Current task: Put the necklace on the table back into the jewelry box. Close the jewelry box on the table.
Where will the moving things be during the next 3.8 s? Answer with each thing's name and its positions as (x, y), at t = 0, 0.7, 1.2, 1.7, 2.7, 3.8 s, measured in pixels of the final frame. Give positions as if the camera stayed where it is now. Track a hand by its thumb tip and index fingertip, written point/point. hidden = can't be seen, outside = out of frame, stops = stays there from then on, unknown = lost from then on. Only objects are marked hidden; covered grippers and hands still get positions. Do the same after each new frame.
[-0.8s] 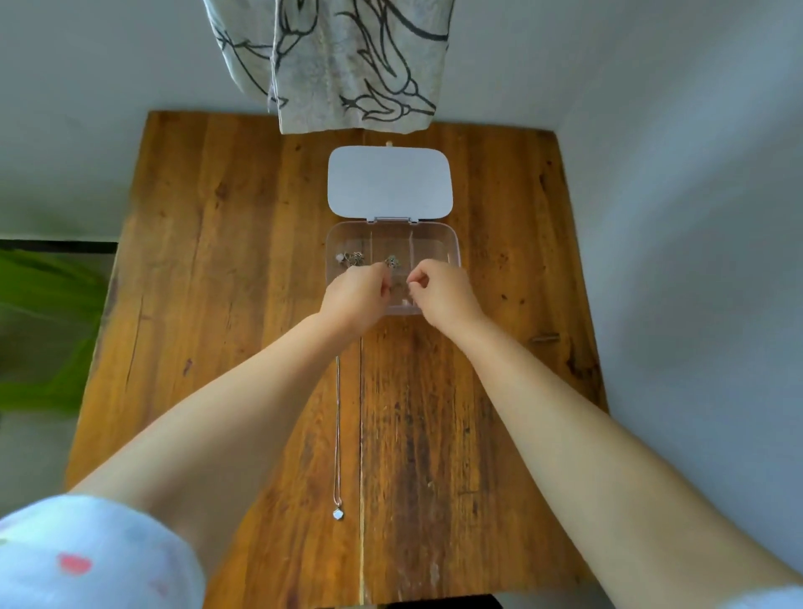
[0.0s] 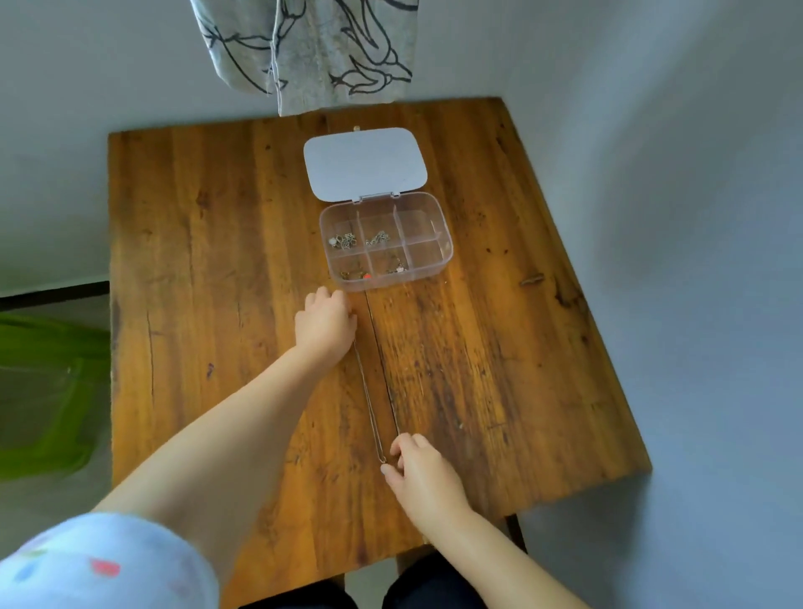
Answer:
long silver pendant necklace: (368, 396) (371, 410) (544, 327) (575, 337) (569, 311) (569, 311)
white hinged jewelry box lid: (365, 164) (365, 164) (365, 164) (365, 164) (365, 164) (384, 148)
left hand: (348, 311)/(341, 306) (358, 319)/(363, 326) (526, 237)/(535, 232) (546, 259)/(559, 268) (422, 257)/(435, 246) (336, 318)/(317, 302)
right hand: (381, 455)/(387, 441) (403, 454)/(401, 457) (567, 402)/(564, 394) (592, 403)/(586, 402) (559, 338)/(551, 330) (439, 132)/(430, 129)

